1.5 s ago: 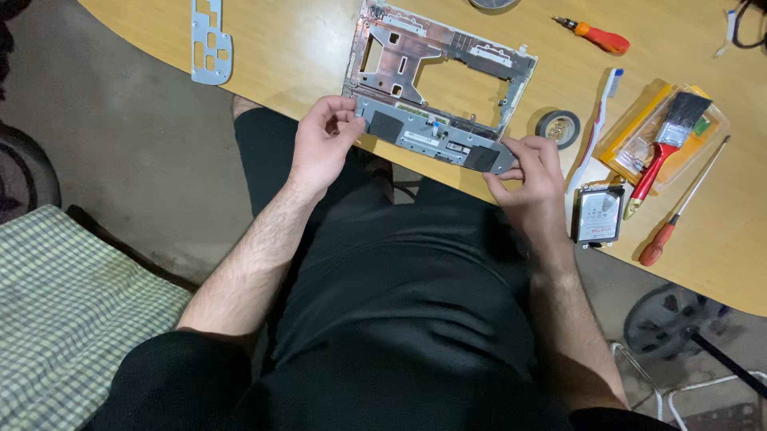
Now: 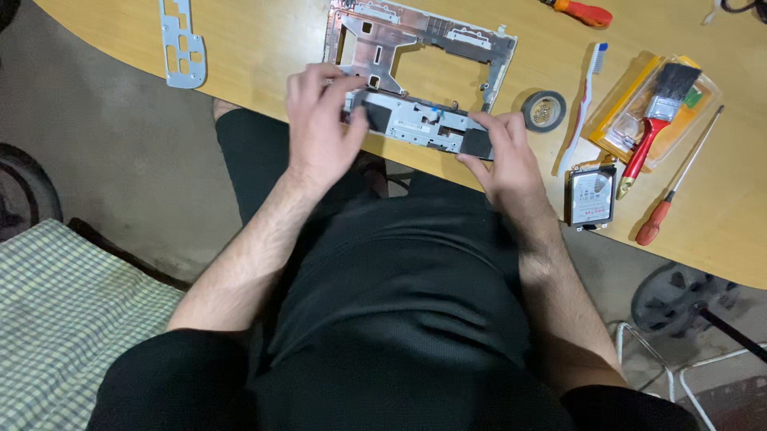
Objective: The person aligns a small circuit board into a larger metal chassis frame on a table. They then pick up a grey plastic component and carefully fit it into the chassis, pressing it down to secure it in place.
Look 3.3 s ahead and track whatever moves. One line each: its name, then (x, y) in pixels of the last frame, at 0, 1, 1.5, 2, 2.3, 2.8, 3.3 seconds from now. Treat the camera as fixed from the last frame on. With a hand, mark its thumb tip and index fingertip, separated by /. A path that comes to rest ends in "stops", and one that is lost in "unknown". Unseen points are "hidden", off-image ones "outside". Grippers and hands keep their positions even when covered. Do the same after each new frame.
grey metal plate with circuit board and black pads: (424, 126) (434, 129) (433, 135) (432, 137) (431, 140) stops
left hand: (363, 109)/(366, 80) (418, 113)/(410, 110) (423, 119)/(439, 105) (402, 118)/(432, 108) (416, 125)/(428, 106) (411, 100)/(430, 91) (424, 124)/(423, 119)

